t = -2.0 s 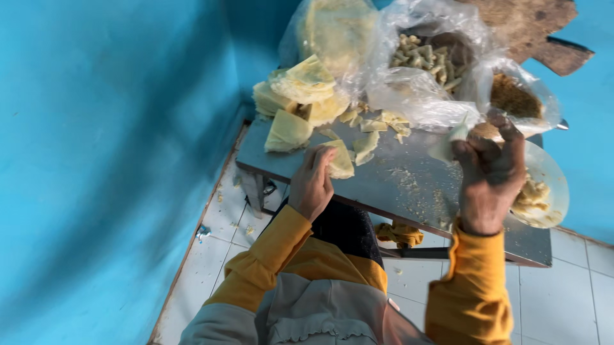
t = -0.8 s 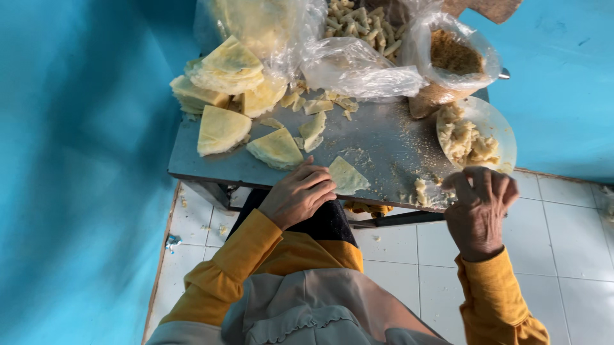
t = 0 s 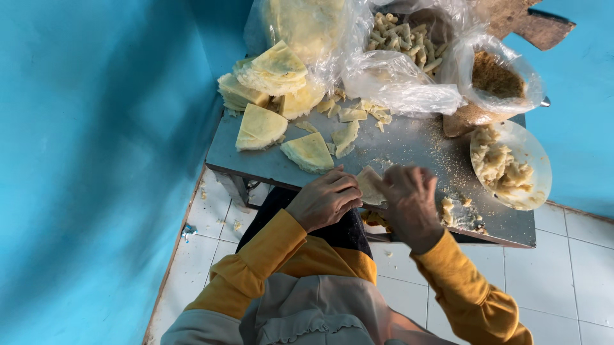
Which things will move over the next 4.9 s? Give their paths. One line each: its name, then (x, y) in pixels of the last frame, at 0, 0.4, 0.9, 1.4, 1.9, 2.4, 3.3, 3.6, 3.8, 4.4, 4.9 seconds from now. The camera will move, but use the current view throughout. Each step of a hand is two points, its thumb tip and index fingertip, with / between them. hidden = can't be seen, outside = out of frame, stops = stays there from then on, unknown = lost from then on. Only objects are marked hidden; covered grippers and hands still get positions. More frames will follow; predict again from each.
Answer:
thin triangular pastry wrapper: (370, 185) (370, 185) (370, 185) (370, 185) (370, 185) (372, 183) (369, 182) (370, 181) (371, 176) (368, 177) (370, 170)
left hand: (360, 204)/(360, 195) (362, 203)/(358, 198) (361, 204)/(357, 198) (364, 202)/(358, 195) (362, 201)/(357, 196) (360, 198)/(353, 199) (364, 203)/(363, 194) (362, 197)/(363, 194) (363, 189)/(365, 185) (366, 182)/(362, 177) (358, 182)/(357, 177)
right hand: (395, 190)/(368, 175) (388, 196)/(377, 177) (485, 68)/(484, 55) (474, 58)/(494, 40) (417, 171)/(408, 148) (395, 202)/(394, 193) (390, 197)/(393, 179) (375, 208)/(379, 186) (377, 191)/(383, 166) (378, 179)/(378, 150) (377, 179)/(380, 157)

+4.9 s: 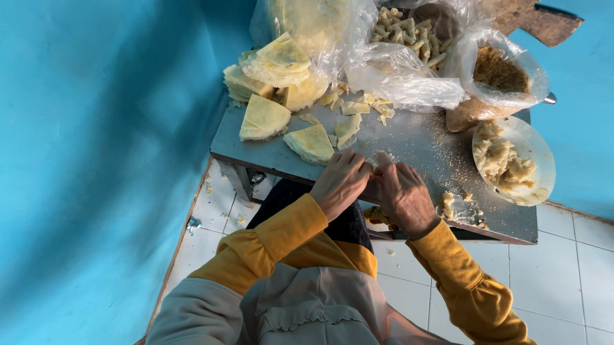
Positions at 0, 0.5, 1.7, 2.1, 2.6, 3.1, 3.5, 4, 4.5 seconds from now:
thin triangular pastry wrapper: hidden hidden hidden (314, 133) (316, 134) (391, 137) (377, 178) stops
left hand: (360, 177)/(360, 172) (361, 188)/(361, 172) (303, 146)/(304, 126) (306, 145)/(303, 121) (307, 140)/(299, 117) (324, 150)/(323, 131) (358, 193)/(356, 184) (359, 195)/(363, 186) (360, 194)/(364, 186)
right hand: (379, 174)/(382, 151) (380, 173)/(382, 151) (320, 147)/(321, 112) (321, 144)/(325, 113) (327, 137)/(329, 114) (416, 148)/(421, 127) (459, 195)/(454, 181) (482, 228)/(453, 201) (483, 228)/(456, 203)

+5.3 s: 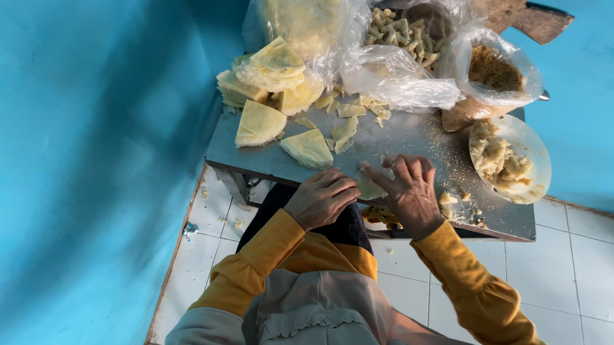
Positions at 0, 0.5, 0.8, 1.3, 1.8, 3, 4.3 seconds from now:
thin triangular pastry wrapper: (369, 186) (369, 186) (369, 186) (369, 186) (369, 186) (370, 179) (373, 170)
left hand: (355, 200)/(357, 192) (353, 200)/(356, 192) (353, 199)/(356, 191) (353, 198)/(352, 190) (353, 191)/(343, 187) (362, 199)/(368, 187) (360, 181)/(361, 173)
right hand: (373, 197)/(365, 165) (444, 154)/(422, 153) (492, 69)/(487, 54) (479, 46)/(486, 42) (406, 166)/(401, 142) (392, 187)/(391, 159) (378, 171)/(377, 140)

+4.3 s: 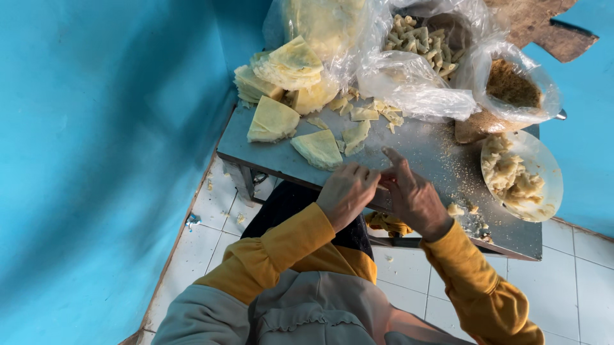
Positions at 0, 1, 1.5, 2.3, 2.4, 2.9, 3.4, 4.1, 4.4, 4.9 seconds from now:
thin triangular pastry wrapper: (381, 176) (374, 163) hidden hidden hidden hidden hidden hidden hidden hidden
thin triangular pastry wrapper: hidden hidden hidden (386, 135) (414, 143) (374, 179) stops
left hand: (367, 187)/(368, 178) (325, 158)/(324, 126) (308, 145)/(307, 125) (315, 145)/(311, 124) (317, 146)/(314, 127) (359, 201)/(362, 197) (361, 202)/(373, 195) (359, 204)/(369, 194) (361, 205)/(370, 195) (367, 206)/(376, 189)
right hand: (386, 178)/(387, 146) (383, 161)/(396, 126) (348, 136)/(342, 109) (402, 139)/(412, 114) (414, 153)/(426, 125) (381, 192)/(385, 163) (383, 186)/(390, 163) (383, 182)/(390, 161) (382, 188)/(385, 164) (438, 127)/(448, 101)

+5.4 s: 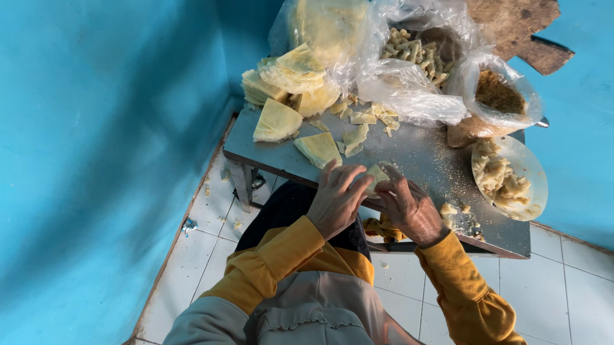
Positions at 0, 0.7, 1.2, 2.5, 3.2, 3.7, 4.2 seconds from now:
left hand: (362, 194)/(367, 183) (358, 204)/(365, 193) (364, 202)/(366, 188) (356, 206)/(364, 199) stops
right hand: (382, 196)/(385, 169) (433, 212)/(428, 198) (467, 234)/(454, 212) (391, 193)/(375, 167) (404, 180)/(382, 159) (477, 137)/(465, 129) (475, 85)/(481, 79)

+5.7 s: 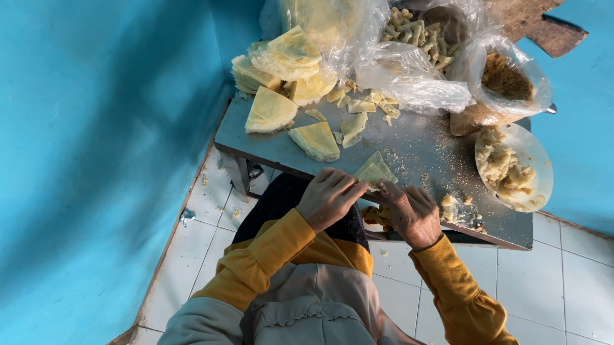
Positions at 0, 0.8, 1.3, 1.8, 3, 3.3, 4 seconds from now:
left hand: (358, 190)/(363, 183) (363, 197)/(368, 187) (363, 197)/(367, 189) (367, 180)/(368, 175) (362, 169)/(364, 167) (364, 185)/(363, 177) (362, 194)/(361, 172)
right hand: (391, 196)/(385, 182) (396, 191)/(399, 172) (387, 189)/(386, 171) (379, 180)/(388, 146) (380, 169)/(385, 139) (380, 175)/(385, 150) (379, 164)/(388, 138)

